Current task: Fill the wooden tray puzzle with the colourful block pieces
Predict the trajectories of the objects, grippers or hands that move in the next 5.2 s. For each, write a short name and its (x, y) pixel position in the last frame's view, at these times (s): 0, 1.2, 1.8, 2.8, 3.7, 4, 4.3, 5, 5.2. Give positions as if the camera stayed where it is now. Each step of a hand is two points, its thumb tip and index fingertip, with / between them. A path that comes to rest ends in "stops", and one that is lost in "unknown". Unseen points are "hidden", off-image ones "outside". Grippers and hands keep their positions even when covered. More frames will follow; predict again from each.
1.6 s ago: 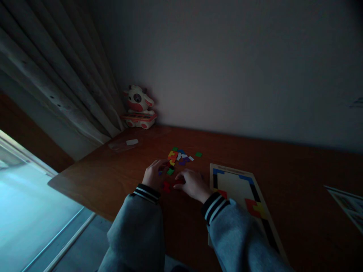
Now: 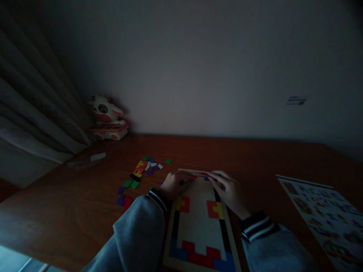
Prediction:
green square piece: (169, 161) (169, 161) (169, 161) (169, 161) (169, 161) (169, 161) (170, 162) (182, 171) (201, 189)
left hand: (192, 181)/(197, 180) (196, 188)/(197, 186) (194, 186)/(196, 183) (193, 185)/(196, 183) (184, 170)/(188, 169) (164, 165)/(164, 160) (167, 167)/(169, 161) (181, 174)/(184, 172) (198, 192)/(203, 189)
right hand: (211, 179)/(206, 174) (207, 186)/(202, 183) (204, 184)/(199, 182) (207, 182)/(203, 180) (219, 173)/(215, 173) stops

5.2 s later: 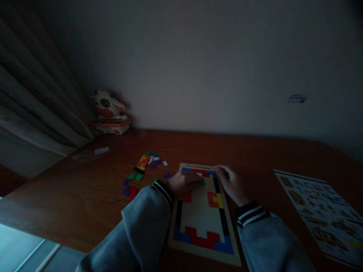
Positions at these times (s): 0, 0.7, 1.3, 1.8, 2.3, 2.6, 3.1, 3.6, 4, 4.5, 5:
green square piece: (202, 181) (198, 176) stops
green square piece: (132, 176) (132, 176) (132, 176) (132, 176) (132, 176) (132, 176) (151, 187) (177, 200) (202, 214) (203, 228) (203, 229)
left hand: (199, 184)/(204, 181) (200, 186)/(203, 181) (200, 188)/(203, 181) (200, 188)/(203, 174) (194, 177)/(196, 169) (167, 167)/(167, 167) (137, 180)/(137, 175) (152, 180)/(157, 175) (202, 219)/(210, 217) (189, 234)/(213, 228) (189, 237)/(211, 234)

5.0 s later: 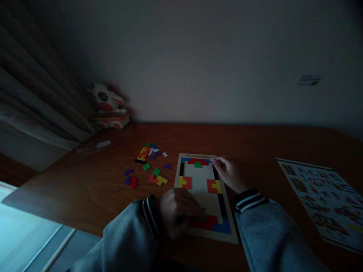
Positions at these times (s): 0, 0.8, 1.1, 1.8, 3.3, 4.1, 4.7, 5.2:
orange puzzle piece: hidden hidden hidden hidden (150, 163) (148, 163) (159, 158) (192, 168)
yellow T-shaped piece: (143, 150) hidden hidden hidden hidden (142, 166) (141, 164) (139, 163)
left hand: (187, 221)/(208, 219) (142, 169)/(143, 160) (149, 168)/(144, 156) (151, 163)/(152, 157) (151, 165)/(154, 162) (151, 165)/(153, 161) (160, 159)/(160, 154) (193, 173)/(192, 159)
right hand: (213, 160)/(211, 162) (213, 161)/(211, 163) (212, 161)/(211, 163) (212, 162)/(211, 163) (212, 162)/(211, 164) (212, 161)/(211, 163) (212, 160)/(212, 162) (200, 169)/(197, 166)

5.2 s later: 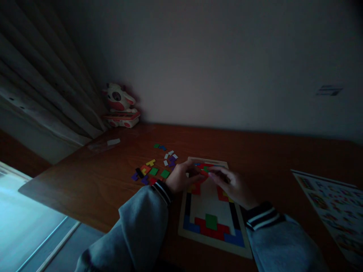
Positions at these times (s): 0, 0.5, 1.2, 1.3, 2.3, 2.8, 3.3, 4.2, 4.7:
orange puzzle piece: (202, 173) (205, 175) (201, 176) (202, 177) (199, 179) (198, 179) (198, 179) (198, 179) hidden
orange puzzle piece: (147, 170) (147, 170) (147, 170) (147, 170) (147, 170) hidden hidden (196, 165) (213, 168)
left hand: (204, 178)/(203, 163) (203, 179)/(202, 171) (195, 176)/(201, 174) (195, 181)/(204, 178) (198, 187)/(199, 181) (153, 163)/(151, 163) (148, 172)/(151, 171) (199, 167)/(193, 158) (212, 176)/(209, 163)
right hand: (211, 174)/(207, 170) (210, 177)/(206, 170) (207, 176)/(203, 172) (207, 176)/(204, 173) (217, 171)/(214, 170) (218, 171)/(215, 170) (219, 170)/(215, 169) (214, 173)/(210, 168) (214, 173)/(212, 170)

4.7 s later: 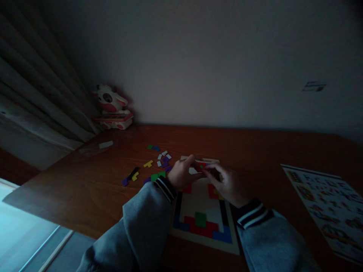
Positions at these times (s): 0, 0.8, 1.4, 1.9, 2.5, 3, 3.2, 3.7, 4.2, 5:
orange puzzle piece: (202, 167) (206, 174) (204, 179) (206, 178) (210, 181) stops
left hand: (204, 175)/(201, 161) (200, 181)/(202, 180) (182, 175)/(194, 173) (187, 175)/(198, 172) (186, 176)/(196, 178) (185, 180)/(194, 182) (185, 180)/(194, 183) (182, 173)/(190, 175) (161, 159)/(158, 157) (136, 171)/(138, 168)
right hand: (206, 172)/(203, 168) (208, 176)/(206, 173) (207, 178)/(206, 176) (211, 171)/(212, 170) (211, 179)/(215, 167) (211, 183)/(214, 168) (211, 183)/(214, 168) (213, 176)/(215, 168) (215, 172)/(215, 169) (215, 172)/(215, 169)

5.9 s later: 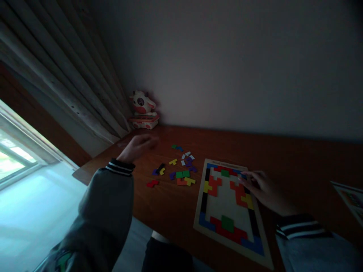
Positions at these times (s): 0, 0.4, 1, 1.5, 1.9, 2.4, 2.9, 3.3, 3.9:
red zigzag piece: (153, 184) (154, 184) (165, 180) (173, 178) (177, 176) (177, 176) (177, 176) hidden hidden
left hand: (153, 140)/(155, 144) (155, 185)/(164, 181) (181, 180)/(186, 174) (191, 170)/(189, 157) (192, 155)/(187, 145) (199, 168)/(200, 158) (186, 159)/(187, 154) (178, 176)/(173, 154) (198, 174)/(195, 159)

